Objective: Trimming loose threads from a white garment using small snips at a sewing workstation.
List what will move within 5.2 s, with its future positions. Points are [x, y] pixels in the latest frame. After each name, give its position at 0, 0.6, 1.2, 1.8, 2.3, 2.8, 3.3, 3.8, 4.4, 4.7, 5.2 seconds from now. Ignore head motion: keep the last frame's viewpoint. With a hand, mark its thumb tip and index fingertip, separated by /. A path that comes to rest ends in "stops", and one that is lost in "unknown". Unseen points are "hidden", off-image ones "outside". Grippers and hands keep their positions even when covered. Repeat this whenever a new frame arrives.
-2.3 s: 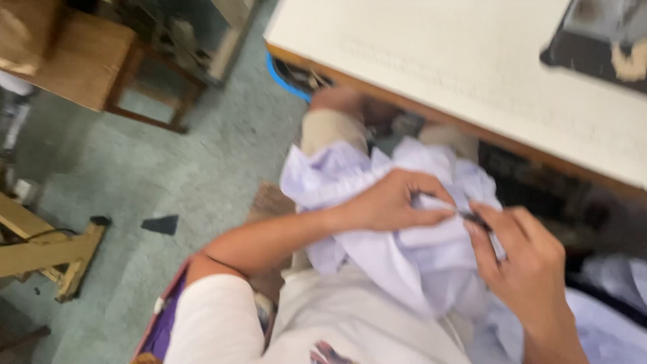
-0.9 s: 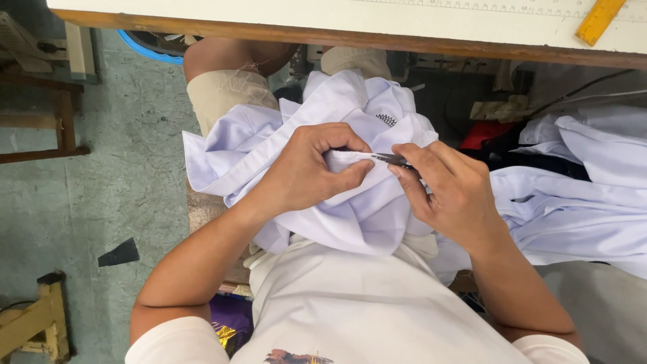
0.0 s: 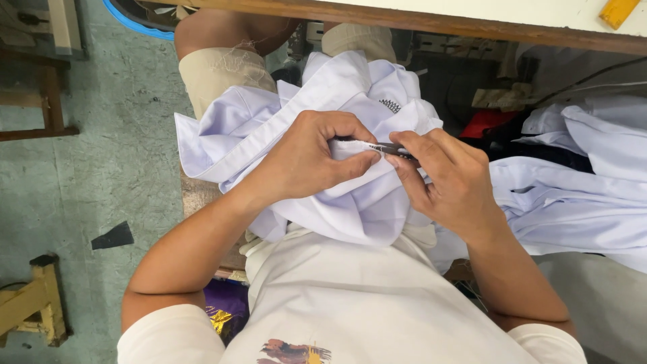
right hand: [393, 151]/[391, 136] [405, 146]/[400, 137] [395, 146]/[391, 136] [399, 149]/[394, 139] [397, 148]/[395, 138] [397, 148]/[394, 137] [392, 149]/[390, 140] [401, 148]/[395, 142] [395, 148]/[391, 137] [395, 148]/[390, 139] [388, 153]/[389, 142]

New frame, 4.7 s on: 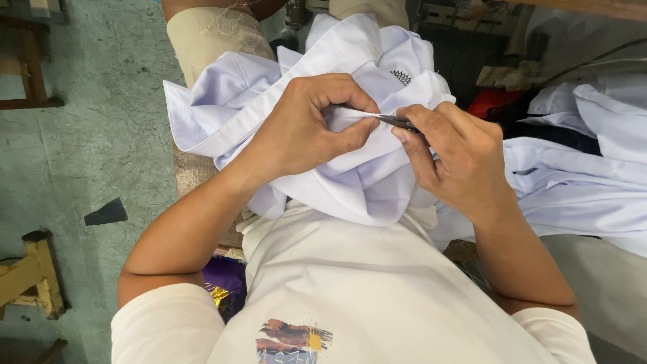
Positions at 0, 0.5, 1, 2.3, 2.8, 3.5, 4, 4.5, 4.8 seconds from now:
white shirt with dark emblem: [338, 120] [341, 121] [339, 121] [337, 120] [337, 118] [337, 120] [340, 120] [359, 140] [354, 125]
small black thread snips: [404, 123] [406, 127] [403, 120] [411, 122] [404, 121] [392, 121] [441, 111] [508, 158] [436, 151]
left hand: [374, 125]/[382, 115] [377, 130]/[382, 116] [370, 131]/[377, 116] [370, 127]/[375, 115] [366, 125]/[377, 119] [375, 131]/[381, 124] [382, 134]/[389, 126] [349, 177]/[348, 186] [315, 75]/[318, 84]
right hand: [404, 122]/[399, 112] [397, 127]/[398, 115] [403, 120]/[400, 110] [412, 120]/[408, 110] [399, 121]/[401, 108] [394, 118]/[390, 111] [401, 144]/[409, 81] [480, 179]/[487, 170] [405, 167]/[412, 161]

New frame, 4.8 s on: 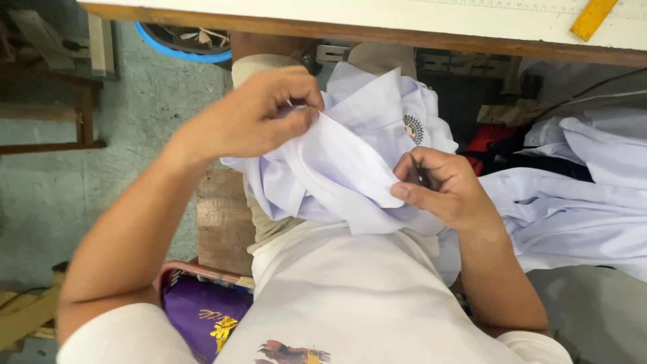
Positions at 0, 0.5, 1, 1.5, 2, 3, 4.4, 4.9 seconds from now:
white shirt with dark emblem: [346, 152] [361, 148] [366, 143] [369, 141] [360, 142] [323, 148] [333, 160] [335, 150]
small black thread snips: [421, 174] [470, 157] [443, 152] [434, 149] [425, 149] [387, 147] [402, 127] [418, 128]
left hand: [311, 112]/[314, 119] [383, 159]/[377, 151] [396, 150]/[401, 145] [401, 150]/[408, 145] [397, 152]/[406, 148] [361, 153]/[366, 139] [361, 144]/[365, 132] [366, 145]/[369, 134]
right hand: [394, 188]/[401, 184] [440, 160]/[447, 150] [433, 155]/[444, 140] [425, 147]/[437, 137] [420, 148]/[429, 140] [388, 150]/[389, 135] [380, 141]/[377, 115] [391, 138]/[404, 117]

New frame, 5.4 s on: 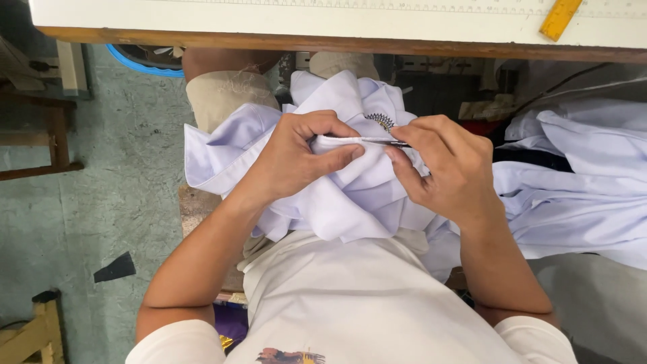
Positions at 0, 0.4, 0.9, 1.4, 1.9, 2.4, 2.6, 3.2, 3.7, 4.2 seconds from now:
white shirt with dark emblem: [329, 152] [328, 151] [319, 155] stops
small black thread snips: [396, 143] [389, 146] [379, 148] [379, 146] [375, 150] [374, 154] [374, 153] [376, 152] [368, 151] [374, 150]
left hand: [361, 153]/[364, 141] [362, 156]/[366, 142] [356, 161]/[360, 148] [355, 158]/[357, 141] [352, 158]/[357, 147] [351, 161]/[357, 152] [350, 162]/[355, 153] [349, 159]/[353, 147] [353, 160]/[357, 150] [351, 160]/[356, 143]
right hand: [391, 141]/[392, 129] [383, 148]/[383, 134] [374, 150]/[375, 134] [375, 144]/[370, 134] [375, 149]/[370, 136] [372, 154]/[368, 141] [374, 155]/[369, 140] [373, 152]/[372, 141] [371, 153]/[368, 141] [376, 149]/[372, 142]

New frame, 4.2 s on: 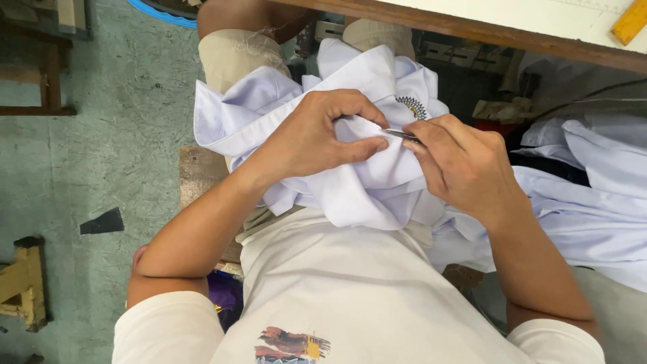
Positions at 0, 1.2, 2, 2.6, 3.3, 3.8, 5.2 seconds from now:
white shirt with dark emblem: [344, 131] [349, 144] [344, 135] [332, 133] stops
small black thread snips: [407, 136] [520, 166] [440, 149] [395, 142] [390, 139] [380, 139] [427, 150]
left hand: [382, 144]/[390, 126] [318, 214]/[271, 177] [372, 152]/[363, 139] [347, 155]/[354, 140] [361, 144]/[366, 139] [364, 145]/[366, 142] [341, 141]/[341, 136]
right hand: [410, 136]/[406, 128] [477, 184]/[483, 182] [403, 153]/[420, 151] [383, 144]/[395, 132] [382, 136]/[395, 127] [382, 140]/[391, 135] [404, 164]/[404, 145]

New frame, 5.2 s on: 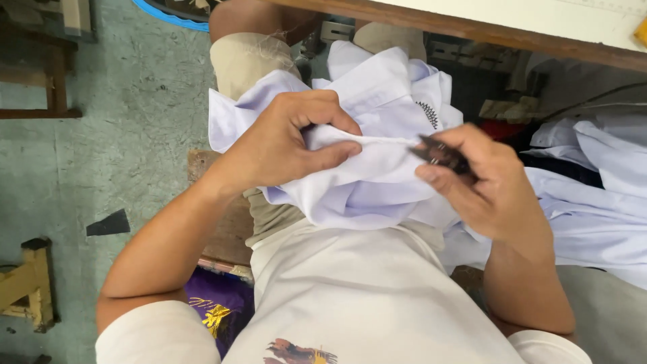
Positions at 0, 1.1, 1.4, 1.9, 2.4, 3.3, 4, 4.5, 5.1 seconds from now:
white shirt with dark emblem: [347, 139] [348, 142] [348, 141] [347, 141] [347, 142] [357, 144] [353, 149] stops
small black thread snips: [445, 157] [399, 165] [397, 163] [397, 165] [444, 166] [438, 184] [426, 182] [421, 182] [415, 175]
left hand: [358, 148]/[359, 143] [366, 158]/[377, 154] [371, 158]/[377, 152] [371, 160]/[381, 156] [378, 163]/[381, 159] [379, 166]/[387, 159] [375, 168]/[389, 171] [376, 176]/[394, 173] [382, 177]/[385, 170]
right hand: [421, 171]/[420, 151] [391, 176]/[382, 176] [394, 171]/[393, 184] [393, 174]/[395, 186] [399, 190]/[409, 136] [429, 198]/[429, 186] [417, 195]/[415, 190] [412, 196]/[413, 192] [408, 188]/[409, 189]

